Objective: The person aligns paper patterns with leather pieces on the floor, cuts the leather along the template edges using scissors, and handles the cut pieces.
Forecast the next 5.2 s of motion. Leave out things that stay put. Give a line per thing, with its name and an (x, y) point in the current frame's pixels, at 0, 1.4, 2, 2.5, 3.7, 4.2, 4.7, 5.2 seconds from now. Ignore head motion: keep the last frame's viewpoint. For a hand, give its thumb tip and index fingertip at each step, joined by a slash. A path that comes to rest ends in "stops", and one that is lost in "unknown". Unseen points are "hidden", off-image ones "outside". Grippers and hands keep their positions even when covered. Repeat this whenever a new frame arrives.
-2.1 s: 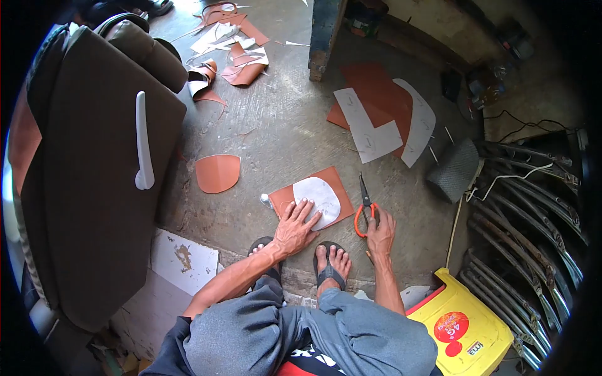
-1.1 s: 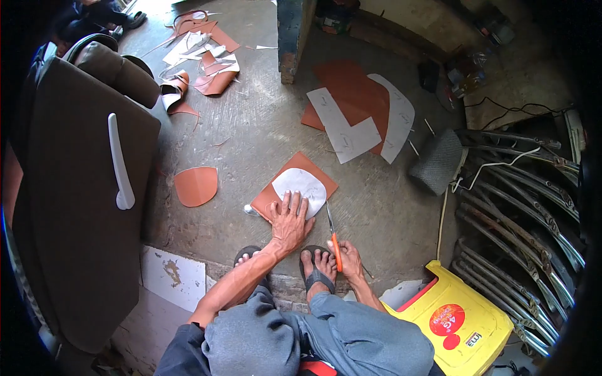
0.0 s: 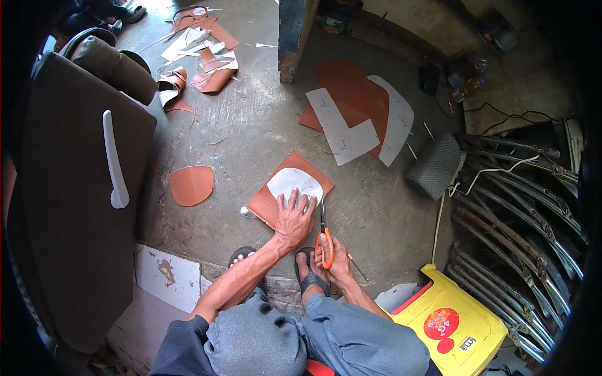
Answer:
orange-handled scissors: (324, 233) (318, 228) (318, 228) (316, 229) (311, 227) (314, 227) (316, 233) (313, 226)
right hand: (322, 235)/(320, 243) (313, 227)/(310, 238) (315, 228)/(310, 237) (313, 228)/(307, 236) (307, 228)/(301, 234) (312, 226)/(306, 235) (309, 234)/(311, 241) (306, 225)/(307, 233)

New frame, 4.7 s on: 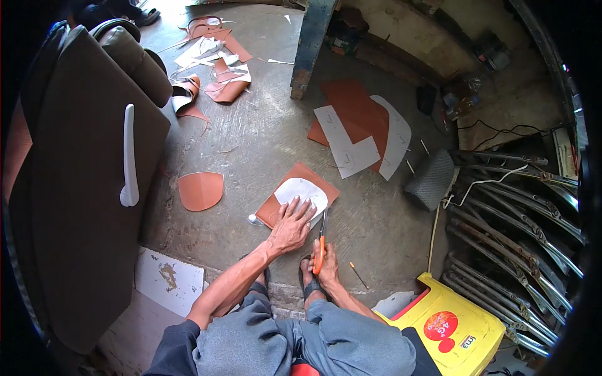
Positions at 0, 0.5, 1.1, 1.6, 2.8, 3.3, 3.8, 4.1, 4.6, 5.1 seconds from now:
orange-handled scissors: (322, 241) (319, 233) (323, 233) (331, 239) (335, 230) (335, 237) (330, 226) (330, 221) (332, 217) (332, 214)
right hand: (316, 240)/(316, 248) (313, 232)/(313, 241) (320, 231)/(317, 239) (327, 237)/(328, 246) (331, 233)/(332, 240) (333, 241)/(334, 245) (328, 229)/(328, 237) (327, 225)/(328, 230) (328, 223)/(332, 225) (329, 219)/(333, 221)

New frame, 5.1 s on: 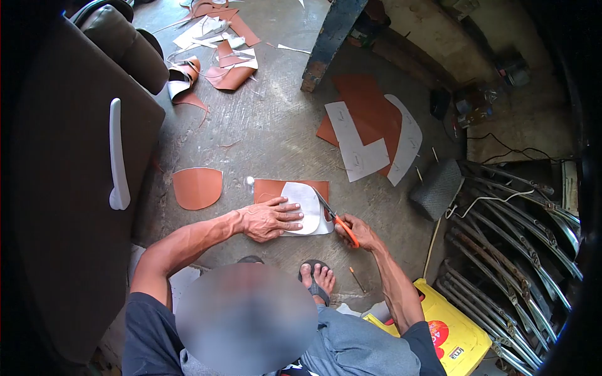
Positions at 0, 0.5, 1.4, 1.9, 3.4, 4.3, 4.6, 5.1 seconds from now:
orange-handled scissors: (338, 220) (336, 226) (331, 245) (330, 241) (337, 243) (336, 242) (338, 236) (335, 260)
folded brown leather sheet: (292, 206) (293, 203) (300, 200) (302, 201) (304, 206) (306, 208) stops
left hand: (279, 231)/(302, 225) (283, 230)/(295, 223) (323, 222)/(323, 213) (325, 226)/(325, 211) (317, 230)/(328, 215) (314, 230)/(329, 219) (313, 231)/(329, 222) (292, 240)/(310, 233)
right hand: (334, 226)/(337, 227) (333, 233)/(333, 234) (338, 243)/(326, 252) (330, 240)/(325, 247) (334, 241)/(332, 249) (333, 239)/(331, 247) (332, 232)/(333, 241) (337, 261)/(332, 268)

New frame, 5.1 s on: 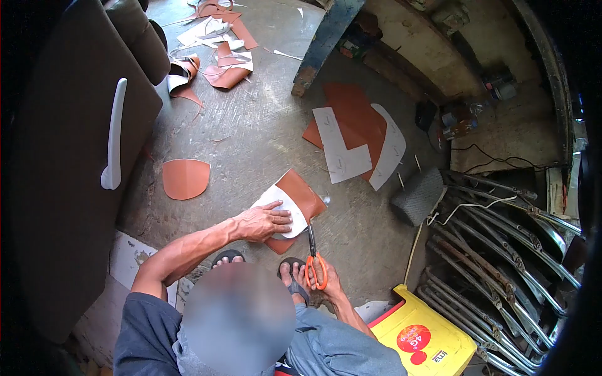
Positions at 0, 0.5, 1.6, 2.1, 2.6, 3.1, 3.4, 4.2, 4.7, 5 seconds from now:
orange-handled scissors: (314, 258) (309, 269) (310, 262) (309, 257) (306, 252) (304, 248) (303, 242) (305, 234) (355, 261) (355, 261)
rounded white pattern piece: (280, 211) (276, 218) (276, 219) (277, 220) (277, 223) (277, 226) (278, 228) (278, 231) (210, 223) (190, 244)
folded brown leather sheet: (288, 209) (283, 215) (282, 217) (282, 219) (282, 222) (282, 223) (283, 226) (281, 228) (276, 233) (223, 115)
left hand: (273, 235)/(291, 229) (289, 245)/(298, 226) (289, 249)/(297, 230) (287, 249)/(297, 233) (283, 250)/(296, 236) (278, 257)/(296, 242) (278, 258)/(296, 245) (271, 260)/(295, 252) (202, 233)/(200, 215) (184, 249)/(185, 234)
right hand: (316, 258)/(311, 266) (305, 267)/(299, 275) (298, 263)/(296, 270) (294, 263)/(294, 269) (300, 255)/(303, 259) (300, 250)/(302, 253) (303, 245)/(302, 247) (308, 243)/(311, 241) (298, 233)/(307, 219) (269, 115)/(277, 106)

